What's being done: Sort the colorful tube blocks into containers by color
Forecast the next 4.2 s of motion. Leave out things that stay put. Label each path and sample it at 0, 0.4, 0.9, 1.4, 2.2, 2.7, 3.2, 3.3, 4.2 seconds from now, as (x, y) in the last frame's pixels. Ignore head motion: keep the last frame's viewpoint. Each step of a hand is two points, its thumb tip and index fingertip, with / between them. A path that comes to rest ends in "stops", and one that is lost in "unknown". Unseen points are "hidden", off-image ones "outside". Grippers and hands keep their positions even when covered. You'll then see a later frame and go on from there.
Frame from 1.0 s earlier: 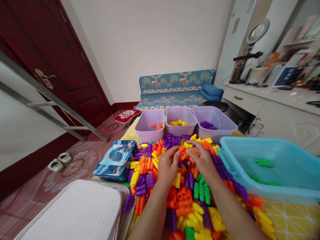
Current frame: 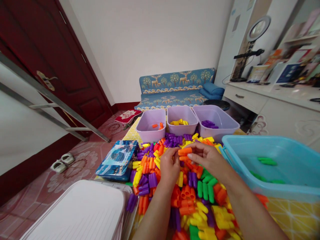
orange tube block: (185, 154) (154, 122) stops
purple tube block: hidden hidden hidden (180, 157) (190, 151) (188, 152) (186, 153) (182, 154) (212, 119)
left hand: (178, 154)/(183, 150) (178, 154)/(184, 152) (171, 155)/(175, 144) (171, 149)/(172, 143) (176, 148)/(181, 141) (176, 162)/(184, 156) (177, 159)/(180, 153) (178, 156)/(179, 152) (168, 159)/(174, 151)
right hand: (189, 156)/(185, 150) (170, 127)/(168, 115) (175, 146)/(168, 134) (181, 163)/(168, 158) (187, 150)/(186, 143) (187, 156)/(182, 146) (189, 155)/(181, 150) (189, 154)/(182, 149) (213, 135)/(225, 120)

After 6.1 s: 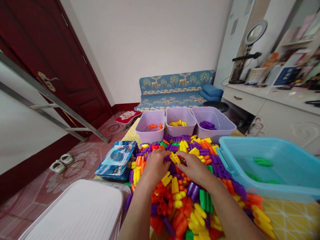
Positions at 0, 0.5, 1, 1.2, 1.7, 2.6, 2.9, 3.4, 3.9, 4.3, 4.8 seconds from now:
yellow tube block: (166, 179) (167, 176) (168, 150) (169, 152) (170, 152) (168, 151) (166, 153) (168, 155) (170, 164) hidden hidden
yellow tube block: (175, 159) (176, 159) (179, 154) (181, 150) (187, 159) hidden hidden hidden hidden hidden hidden
purple tube block: hidden hidden hidden hidden hidden hidden (171, 139) (178, 150) (181, 154) (188, 164) (206, 124)
left hand: (167, 161)/(172, 154) (165, 183)/(170, 171) (169, 153)/(170, 143) (168, 150)/(169, 142) (171, 154)/(170, 145) (169, 151)/(169, 146) (165, 150)/(167, 145) (179, 155)/(177, 147) (167, 151)/(171, 149) (181, 157)/(182, 156) (181, 160)/(183, 157)
right hand: (179, 164)/(173, 156) (180, 164)/(175, 156) (182, 155)/(177, 150) (183, 151)/(180, 147) (189, 157)/(184, 152) (168, 139)/(165, 140) (172, 141)/(169, 136) (178, 154)/(176, 151) (182, 155)/(181, 150) (191, 164)/(186, 160) (199, 149)/(196, 140)

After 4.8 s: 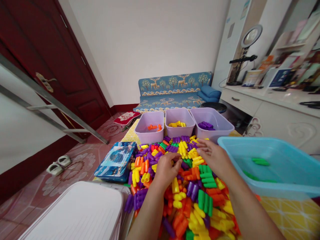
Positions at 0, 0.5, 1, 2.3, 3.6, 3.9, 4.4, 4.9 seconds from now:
left hand: (180, 161)/(183, 157) (178, 161)/(180, 164) (164, 155)/(160, 145) (166, 160)/(173, 156) (176, 151)/(177, 148) (179, 154)/(179, 152) (177, 152)/(178, 153) (176, 176)/(175, 163)
right hand: (198, 149)/(196, 140) (190, 162)/(186, 154) (184, 165)/(180, 161) (189, 163)/(184, 158) (178, 160)/(178, 157) (179, 157)/(179, 147) (178, 155)/(177, 150) (182, 151)/(181, 155)

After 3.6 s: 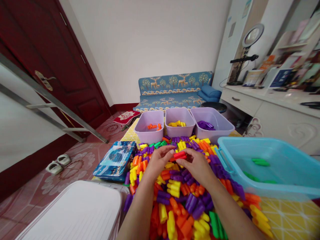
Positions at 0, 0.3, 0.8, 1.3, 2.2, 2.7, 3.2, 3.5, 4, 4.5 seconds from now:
red tube block: (179, 156) (179, 156) (179, 153) (182, 157) (182, 158) (184, 162) (175, 157) (177, 163) stops
left hand: (176, 150)/(177, 148) (178, 154)/(178, 152) (176, 152)/(177, 152) (175, 176)/(175, 163) (167, 170)/(174, 166) (159, 160)/(165, 158) (181, 159)/(179, 148) (175, 161)/(175, 150) (126, 163)/(124, 148) (123, 174)/(127, 160)
right hand: (178, 159)/(178, 156) (179, 156)/(178, 147) (178, 155)/(177, 150) (182, 151)/(180, 155) (184, 158)/(181, 153) (187, 161)/(182, 158) (180, 158)/(177, 151) (180, 160)/(175, 156) (155, 162)/(152, 158) (138, 166)/(134, 161)

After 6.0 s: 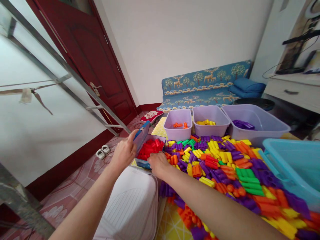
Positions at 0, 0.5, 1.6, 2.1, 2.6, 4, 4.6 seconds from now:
blue box with hinged lid: (150, 151) (182, 142) hidden (227, 144) (182, 131) (151, 151) (153, 149)
heap of red tube blocks: (151, 148) (184, 139) (273, 178) (273, 178) (273, 178) (223, 160) (226, 160)
left hand: (134, 143)/(138, 130) (131, 118)/(134, 104) unknown
right hand: (152, 164)/(150, 164) (186, 162)/(185, 167) unknown

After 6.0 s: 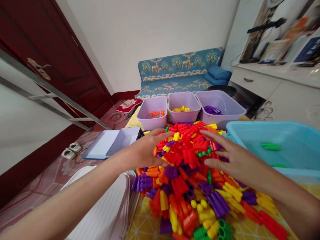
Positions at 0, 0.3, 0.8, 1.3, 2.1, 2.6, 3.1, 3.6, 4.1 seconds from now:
heap of red tube blocks: (186, 148) (185, 149) (183, 147) (179, 148) (195, 166) hidden hidden hidden hidden
left hand: (167, 166)/(175, 135) (162, 200)/(167, 156) (178, 169)/(176, 131) (173, 149)/(170, 132) (163, 234)/(178, 198) (183, 211)/(190, 180) (178, 148)/(173, 128) (177, 141)/(165, 124) (183, 140)/(174, 121)
right hand: (205, 160)/(202, 133) (206, 186)/(205, 157) (180, 159)/(178, 137) (181, 139)/(191, 135) (222, 225)/(218, 182) (201, 193)/(192, 169) (189, 139)/(194, 127) (192, 139)/(186, 134) (194, 132)/(190, 127)

